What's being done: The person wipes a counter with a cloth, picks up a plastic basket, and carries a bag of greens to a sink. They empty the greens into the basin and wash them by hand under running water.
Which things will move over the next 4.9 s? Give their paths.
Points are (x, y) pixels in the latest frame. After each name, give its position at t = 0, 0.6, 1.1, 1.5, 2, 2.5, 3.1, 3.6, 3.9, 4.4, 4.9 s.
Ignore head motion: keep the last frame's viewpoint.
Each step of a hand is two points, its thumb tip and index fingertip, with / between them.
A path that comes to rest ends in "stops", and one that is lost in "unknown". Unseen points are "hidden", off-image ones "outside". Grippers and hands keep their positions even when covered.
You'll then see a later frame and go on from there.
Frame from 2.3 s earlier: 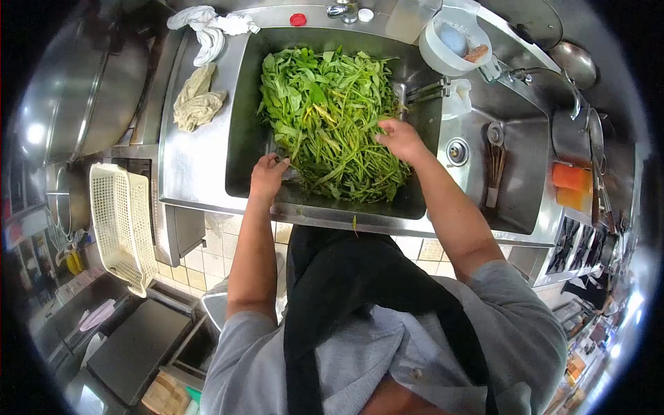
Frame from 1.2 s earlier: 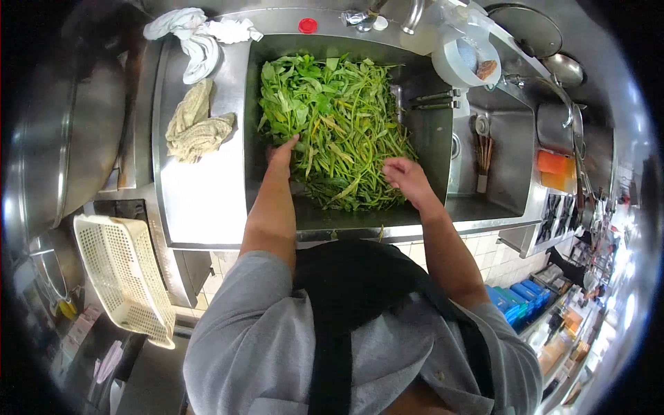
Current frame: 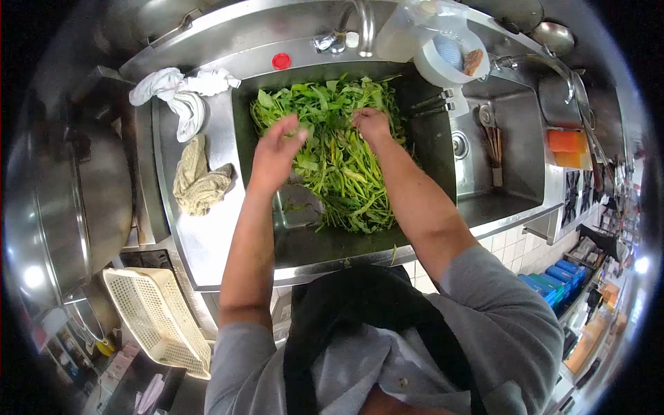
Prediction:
bunch of leafy green sprigs: hidden (356, 88) (322, 82) (347, 90) (342, 164) (347, 172) (420, 218) (408, 168) (374, 164) (397, 190) (379, 186)
long thick green stalk: hidden hidden hidden hidden hidden hidden hidden (348, 142) (269, 198) (273, 197) (275, 204)
left hand: (306, 132)/(295, 119) (317, 35)/(324, 48) (332, 103)/(339, 103) (349, 123)/(342, 116) (342, 159)/(341, 168) (317, 194)/(316, 193) (332, 151)/(318, 145) (329, 132)/(333, 133) (263, 136)/(286, 133) (231, 127)/(252, 123) (226, 122)/(248, 118)
right hand: (355, 114)/(355, 114) (357, 110)/(350, 112) (331, 98)/(328, 99) (341, 107)/(341, 110) (349, 162)/(341, 156) (348, 169)/(348, 168) (419, 188)/(417, 190) (402, 154)/(404, 150) (366, 156)/(366, 149) (379, 165)/(377, 154) (371, 179)/(366, 171)

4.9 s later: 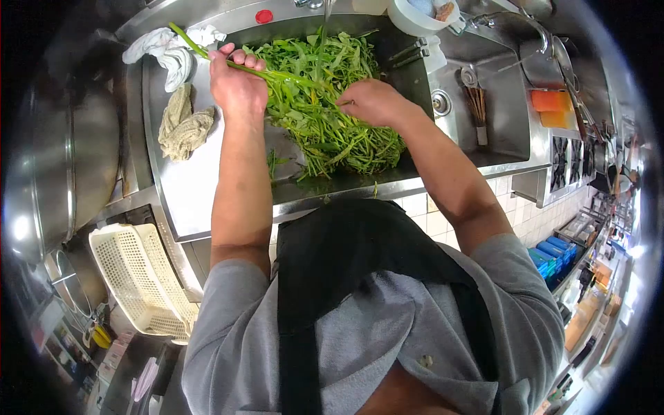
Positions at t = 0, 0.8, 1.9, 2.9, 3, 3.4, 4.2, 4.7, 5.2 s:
bunch of leafy green sprigs: (355, 116) (383, 112) (403, 154) (360, 15) (346, 27) (319, 56) (319, 70) (319, 77) (305, 83)
long thick green stalk: (243, 68) (254, 133) (269, 144) (269, 144) (269, 144) (269, 144) hidden hidden hidden
left hand: (211, 54)/(230, 49) (260, 126)/(259, 130) (342, 103)/(333, 105) (282, 83)/(291, 86) (281, 84)/(291, 88) (282, 84)/(292, 88) (276, 101)/(264, 94) (293, 71)/(299, 73) (283, 86)/(288, 89)
right hand: (346, 108)/(342, 104) (378, 80)/(371, 82) (398, 114)/(399, 123) (340, 41)/(338, 32) (334, 43)/(329, 35) (324, 50)/(323, 44) (311, 38)/(306, 40) (308, 55)/(307, 53) (290, 74)/(297, 71)

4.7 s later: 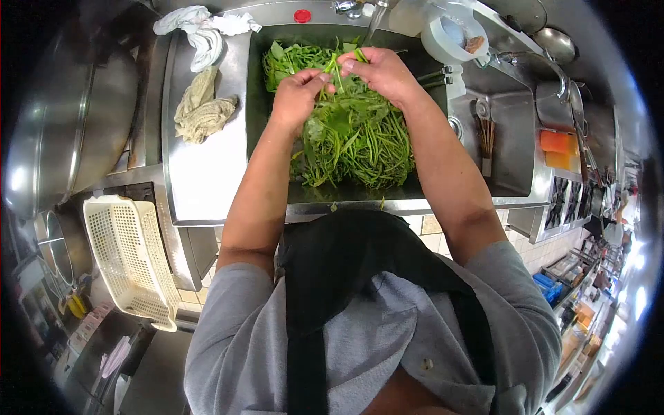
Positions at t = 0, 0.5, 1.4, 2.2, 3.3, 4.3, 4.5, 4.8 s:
bunch of leafy green sprigs: (351, 87) (336, 90) (384, 68) (433, 175) (361, 90) (381, 104) (362, 102) (340, 97)
green stalk with yellow leaf: (328, 75) (316, 88) hidden (314, 96) stops
long curved green stalk: hidden hidden hidden hidden (337, 78) (288, 58) (282, 52) (271, 48)
left hand: (327, 76)/(331, 80) (315, 89)/(318, 93) (368, 53)/(371, 51) (380, 150)/(378, 160) (330, 84)/(329, 80) (239, 58)/(249, 59) (233, 52)/(243, 54) (221, 55)/(233, 53)
right hand: (345, 63)/(343, 62) (323, 78)/(329, 77) (395, 29)/(389, 36) (434, 144)/(433, 151) (353, 82)/(349, 73) (362, 76)/(364, 76) (343, 79)/(344, 77) (329, 76)/(328, 70)

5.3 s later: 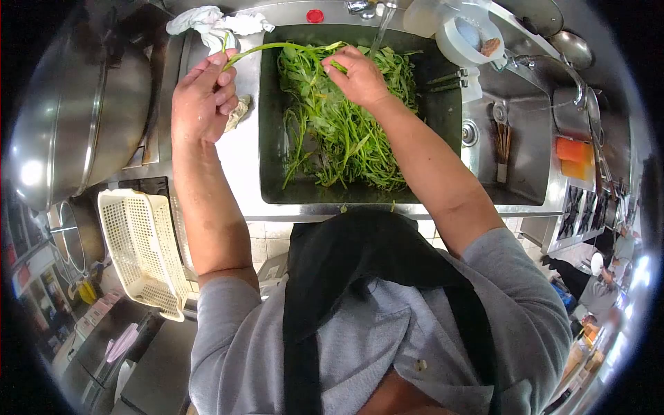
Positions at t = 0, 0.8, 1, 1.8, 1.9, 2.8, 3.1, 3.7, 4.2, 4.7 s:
bunch of leafy green sprigs: (340, 93) (371, 82) (375, 74) (382, 81) (383, 81) (387, 84) (382, 80) (384, 76) (414, 127) (432, 163)
long curved green stalk: (272, 46) (264, 105) (284, 150) hidden hidden hidden hidden hidden hidden hidden
left hand: (219, 56)/(234, 54) (223, 128)/(231, 128) (271, 152)/(272, 152) (372, 75)/(365, 66) (375, 78)/(369, 67) (372, 65)/(374, 57) (363, 65)/(359, 60) (295, 98)/(294, 93) (349, 129)/(347, 131) (302, 134)/(296, 127)
right hand: (327, 69)/(326, 63) (366, 41)/(360, 41) (373, 25)/(365, 26) (385, 37)/(372, 37) (385, 40)/(372, 39) (394, 45)/(380, 52) (373, 40)/(363, 43) (370, 30)/(371, 34) (408, 82)/(408, 87) (434, 120)/(431, 122)

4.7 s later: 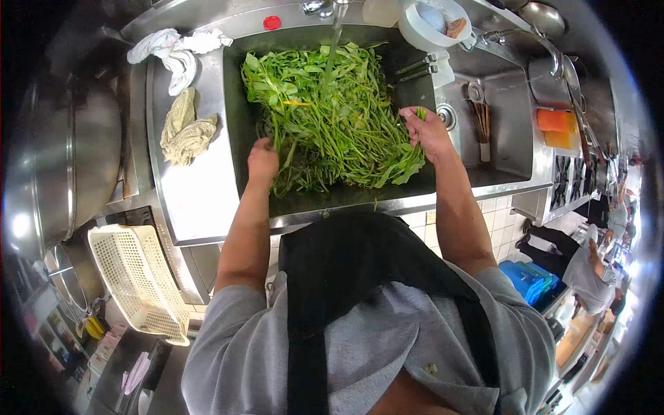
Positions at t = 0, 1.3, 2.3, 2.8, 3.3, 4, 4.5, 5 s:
bunch of leafy green sprigs: (409, 156) (426, 179) (357, 92) (340, 93) (332, 64) (413, 172) (405, 143) (346, 98)
thin green stalk: hidden hidden (334, 75) (292, 84) (278, 141) hidden hidden hidden
left hand: (275, 144)/(268, 138) (338, 131)/(329, 136) (322, 84)/(321, 78) (285, 90)/(284, 86) (282, 139)/(273, 131) (324, 127)/(310, 126) (305, 115)/(299, 106) (303, 120)/(309, 113)
right hand: (406, 111)/(403, 114) (431, 142)/(425, 145) (355, 74)/(352, 63) (326, 51)/(335, 42) (330, 20)/(330, 24) (416, 134)/(418, 138) (401, 103)/(401, 106) (346, 79)/(334, 69)

